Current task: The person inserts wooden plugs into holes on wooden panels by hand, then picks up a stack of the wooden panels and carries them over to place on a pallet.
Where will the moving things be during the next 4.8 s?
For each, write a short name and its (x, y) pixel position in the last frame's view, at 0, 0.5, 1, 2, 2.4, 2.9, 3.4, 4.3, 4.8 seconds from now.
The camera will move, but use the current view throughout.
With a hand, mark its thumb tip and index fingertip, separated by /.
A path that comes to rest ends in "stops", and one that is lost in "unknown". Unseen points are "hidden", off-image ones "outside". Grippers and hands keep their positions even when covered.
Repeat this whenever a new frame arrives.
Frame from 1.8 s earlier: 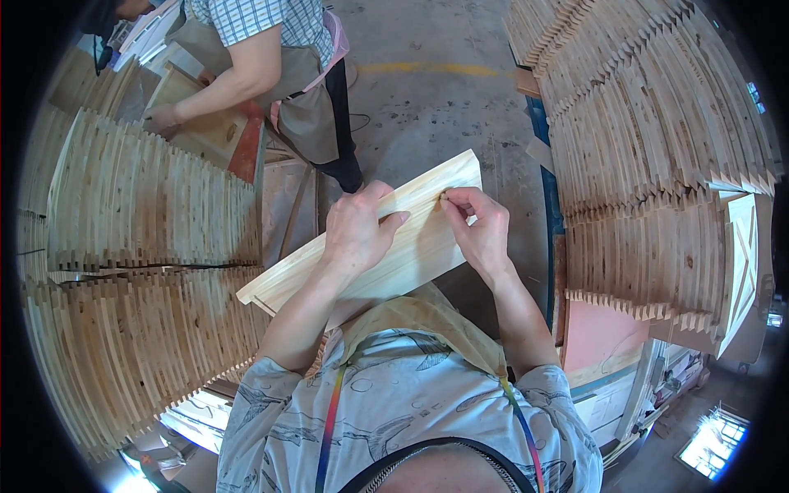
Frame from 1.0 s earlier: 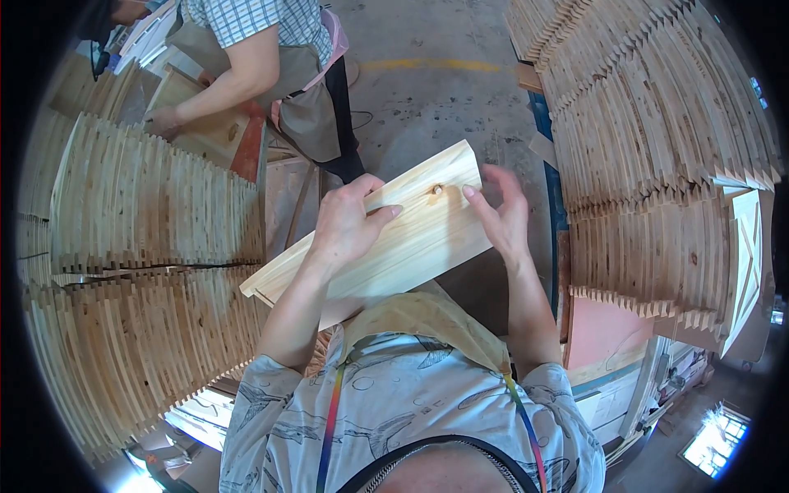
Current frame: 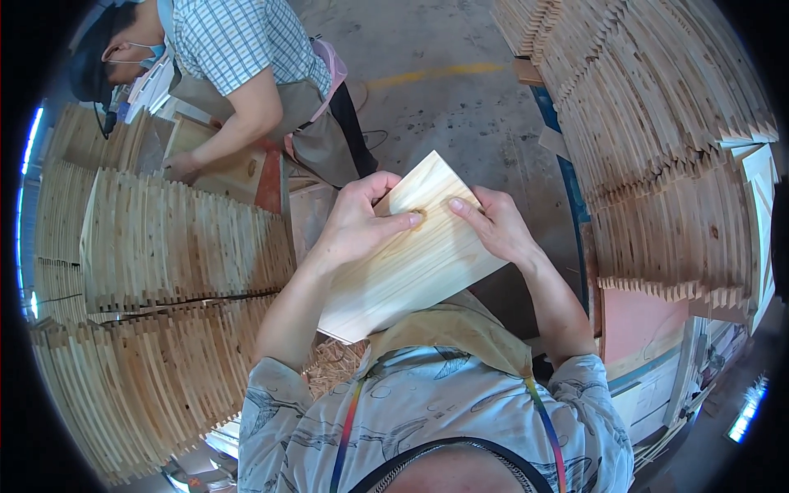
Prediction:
small wooden plug: (418, 216) hidden hidden (430, 207) (425, 209) (427, 208) (424, 208) (439, 223) (441, 224)
left hand: (418, 220)/(413, 196) (418, 215)/(409, 191) (426, 212)/(415, 189) (430, 213)/(421, 190) (430, 221)/(418, 205) (430, 215)/(423, 204) (421, 224)/(411, 211) (432, 232)/(434, 216) (432, 231)/(440, 217)

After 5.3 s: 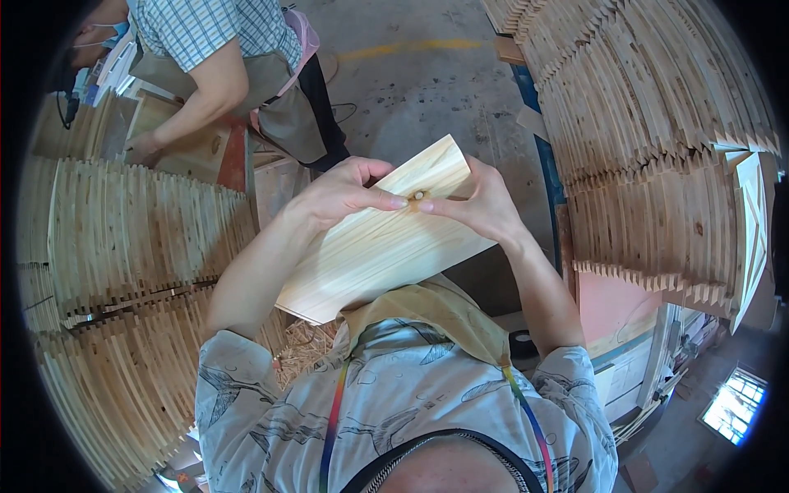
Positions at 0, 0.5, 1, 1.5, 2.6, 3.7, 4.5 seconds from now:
cross-braced pale wooden panel: (381, 239) (380, 241) (384, 242) (390, 243) (399, 238) (384, 224) (326, 246)
small wooden plug: (418, 196) (412, 204) (418, 202) (429, 196) (436, 199) hidden hidden
left hand: (404, 206)/(411, 192) (407, 211)/(414, 198) (413, 211)/(420, 194) (419, 207)/(425, 193) (425, 207)/(433, 191) (379, 167)/(389, 161) (320, 192)/(326, 192)
right hand: (425, 205)/(438, 171) (421, 204)/(441, 176) (426, 202)/(445, 176) (440, 200)/(451, 173) (450, 193)/(452, 175) (510, 215)/(513, 214) (475, 286)/(474, 293)

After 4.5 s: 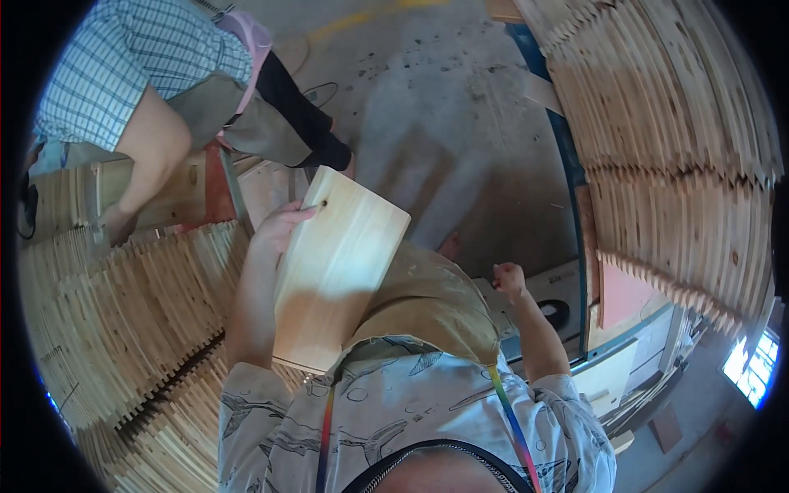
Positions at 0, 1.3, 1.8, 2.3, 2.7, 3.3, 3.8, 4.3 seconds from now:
cross-braced pale wooden panel: (333, 265) (382, 282) (380, 271) (378, 258) (347, 242) (199, 180) (216, 183) (213, 203)
small wooden plug: hidden hidden hidden hidden hidden hidden (285, 201) (251, 209)
left hand: (314, 210)/(321, 205) (354, 270)/(360, 272) (356, 265)/(362, 269) (353, 244)/(358, 243) (355, 220)/(353, 206) (199, 199)/(186, 174) (222, 204)/(193, 180) (223, 231)/(194, 207)
right hand: (494, 266)/(493, 273) (395, 131)/(397, 130) (388, 136)/(390, 135) (434, 179)/(441, 167) (417, 149)/(416, 146) (340, 116)/(343, 96) (300, 201)/(272, 189) (270, 209)/(244, 193)

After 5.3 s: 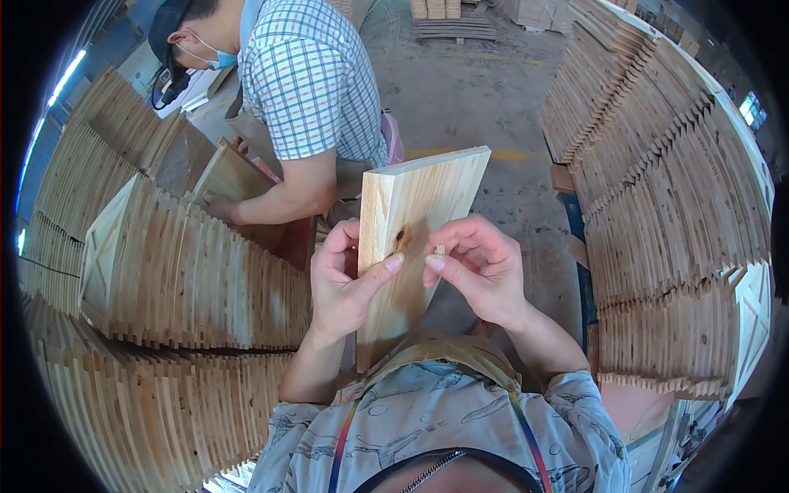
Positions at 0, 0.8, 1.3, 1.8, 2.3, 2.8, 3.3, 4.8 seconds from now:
cross-braced pale wooden panel: (413, 240) (429, 243) (422, 248) (429, 247) (442, 247) (454, 247) (427, 247) (457, 254)
small wooden plug: (440, 250) (439, 254) (427, 251) hidden hidden hidden (444, 239) (451, 271)
left hand: (398, 261)/(383, 231) (413, 265)/(400, 235) (412, 270)/(401, 243) (425, 270)/(415, 249) (449, 267)/(441, 245) (457, 270)/(452, 248) (434, 261)/(430, 236) (449, 284)/(432, 260)
right hand: (437, 261)/(435, 249) (446, 262)/(441, 248) (433, 262)/(433, 247) (438, 260)/(441, 252) (462, 253)/(463, 245) (472, 254)/(478, 246) (455, 248)/(457, 235) (462, 272)/(480, 223)

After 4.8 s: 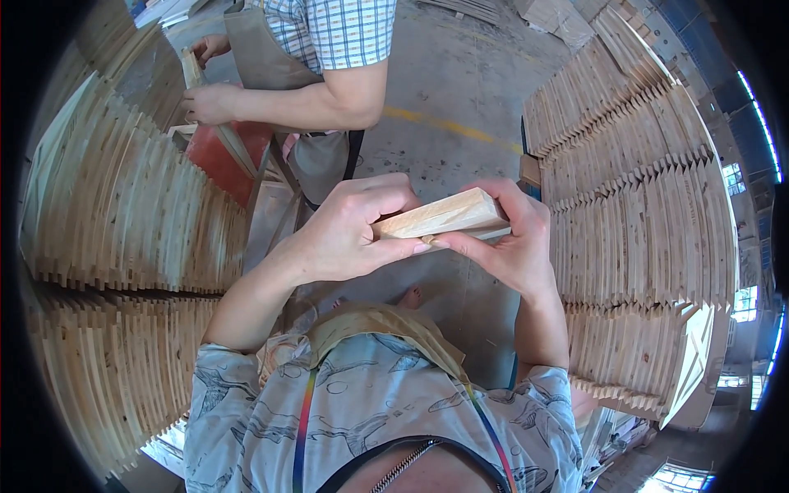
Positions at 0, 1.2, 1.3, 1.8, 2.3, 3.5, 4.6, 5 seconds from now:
cross-braced pale wooden panel: (438, 222) (379, 233) (376, 229) (357, 240) (361, 235) (428, 222) (480, 210) (440, 208)
small wooden plug: (428, 239) hidden hidden (358, 227) (360, 227) (495, 184) (525, 207) (533, 213)
left hand: (422, 252)/(408, 223) (379, 265)/(370, 243) (378, 261)/(370, 240) (336, 235)/(338, 223) (338, 231)/(342, 223) (440, 266)/(431, 247) (521, 162)/(484, 131) (472, 152)/(427, 134)
right hand: (438, 242)/(472, 195) (389, 245)/(387, 244) (386, 244)/(386, 240) (359, 237)/(364, 231) (363, 236)/(366, 233) (504, 195)/(492, 186) (601, 151)/(596, 143) (533, 216)/(540, 211)

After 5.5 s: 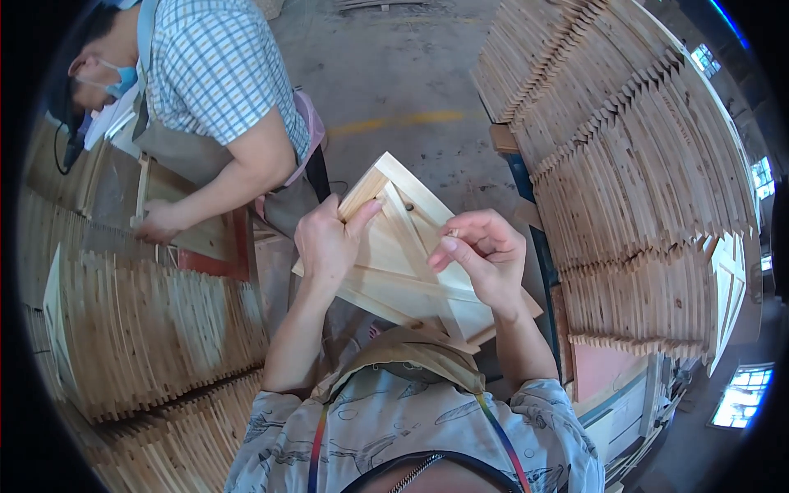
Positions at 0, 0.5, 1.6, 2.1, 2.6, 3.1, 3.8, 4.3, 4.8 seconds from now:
cross-braced pale wooden panel: (404, 261) (395, 291) (387, 313) (385, 312) (385, 310) (394, 308) (392, 309) (390, 341) (386, 332)
small wooden plug: (454, 233) (438, 260) hidden hidden hidden hidden hidden hidden hidden
left hand: (381, 202)/(341, 220) (368, 241)/(338, 258) (372, 267)/(341, 282) (370, 267)/(338, 279) (366, 268)/(337, 281) (364, 268)/(338, 279) (360, 274)/(339, 278) (367, 309)/(374, 294) (365, 303)/(373, 292)
right hand: (449, 240)/(450, 224) (438, 264)/(433, 256) (416, 268)/(400, 262) (417, 271)/(395, 260) (401, 260)/(399, 239) (391, 268)/(395, 258) (389, 275)/(391, 266) (392, 310)/(397, 297) (387, 301)/(389, 284)

